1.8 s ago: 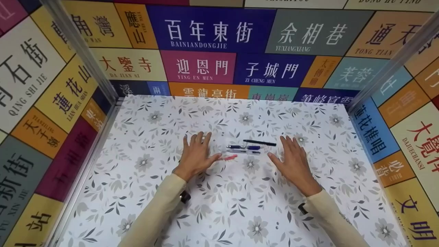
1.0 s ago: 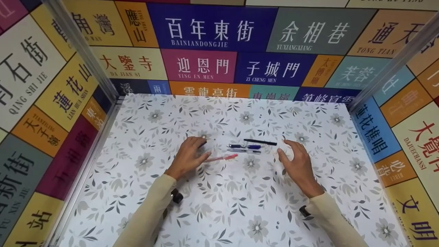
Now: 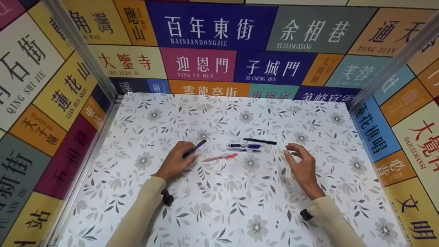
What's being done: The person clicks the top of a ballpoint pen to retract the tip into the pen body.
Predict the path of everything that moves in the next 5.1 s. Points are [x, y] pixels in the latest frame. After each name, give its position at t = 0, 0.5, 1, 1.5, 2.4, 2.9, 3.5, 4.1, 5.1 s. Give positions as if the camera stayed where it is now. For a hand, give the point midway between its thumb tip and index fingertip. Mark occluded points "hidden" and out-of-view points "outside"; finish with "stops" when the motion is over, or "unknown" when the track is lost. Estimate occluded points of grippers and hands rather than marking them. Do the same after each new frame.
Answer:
blue pen with black ends: [194, 149] [194, 149] [194, 149] [192, 150] [198, 150] [206, 149] [211, 148] [219, 149] [233, 151]
left hand: [201, 149] [197, 150] [196, 151] [195, 151] [199, 152] [206, 152] [212, 150] [220, 150] [234, 153]
right hand: [290, 145] [289, 147] [289, 148] [288, 149] [289, 150] [285, 149] [282, 148] [279, 148] [272, 146]

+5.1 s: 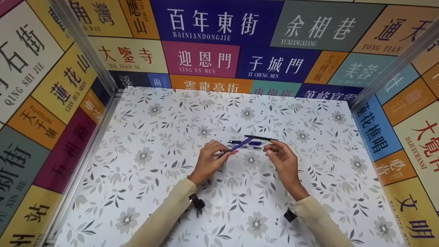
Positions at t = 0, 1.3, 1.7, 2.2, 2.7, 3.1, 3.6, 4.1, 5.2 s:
blue pen with black ends: [235, 148] [248, 149] [249, 150] [250, 151] [251, 153] [252, 154] stops
left hand: [235, 150] [246, 152] [246, 153] [249, 154] [251, 156] [253, 157] [255, 160] stops
right hand: [274, 143] [269, 140] [268, 139] [267, 138] [267, 138] [266, 139] [264, 139] [261, 140] [258, 142]

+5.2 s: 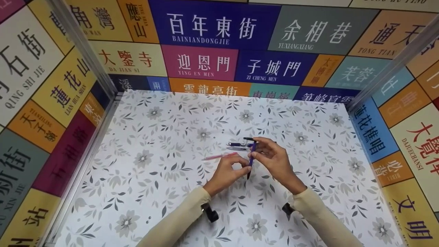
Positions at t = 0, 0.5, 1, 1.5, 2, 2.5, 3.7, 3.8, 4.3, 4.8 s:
blue pen with black ends: [252, 159] [252, 159] [251, 156] [248, 153] [238, 150] [230, 148] [206, 144] [204, 144] [196, 141] [195, 142]
left hand: [255, 165] [256, 163] [253, 161] [249, 158] [239, 155] [231, 155] [209, 148] [206, 148] [198, 145] [197, 145]
right hand: [257, 144] [257, 143] [259, 141] [264, 140] [272, 141] [281, 145] [293, 153] stops

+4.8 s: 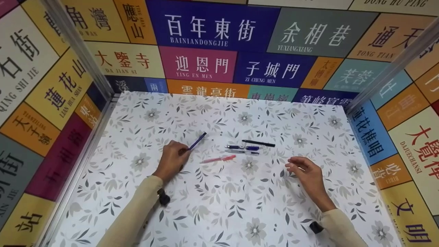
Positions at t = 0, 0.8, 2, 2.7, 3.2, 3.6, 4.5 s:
left hand: [195, 148] [193, 146] [202, 149] [214, 157] [217, 159] stops
right hand: [293, 159] [294, 159] [291, 159] [286, 158] [281, 158] [278, 157] [273, 158]

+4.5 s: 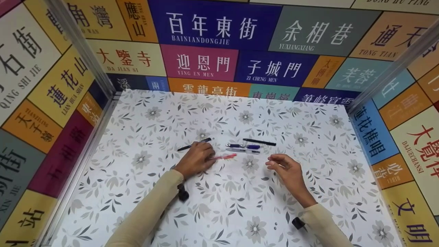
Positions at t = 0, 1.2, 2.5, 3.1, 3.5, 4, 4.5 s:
red translucent pen: [220, 158] [228, 160] [234, 156] [240, 157] [243, 157] [245, 158] [248, 159]
left hand: [220, 155] [227, 158] [236, 160] [243, 161] [246, 161] [249, 162] [252, 163]
right hand: [274, 157] [275, 157] [274, 155] [270, 151] [268, 151] [264, 151] [259, 150]

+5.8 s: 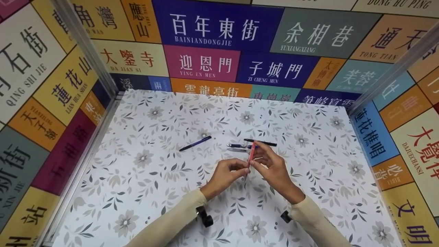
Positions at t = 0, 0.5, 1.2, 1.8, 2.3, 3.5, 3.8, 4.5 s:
red translucent pen: [250, 160] [250, 161] [250, 162] [250, 162] [245, 160] [226, 157] [224, 157] [216, 155]
left hand: [253, 165] [254, 166] [254, 166] [253, 166] [248, 164] [229, 160] [227, 160] [219, 157]
right hand: [256, 149] [256, 150] [256, 151] [257, 150] [261, 154] [278, 155] [280, 156] [283, 158]

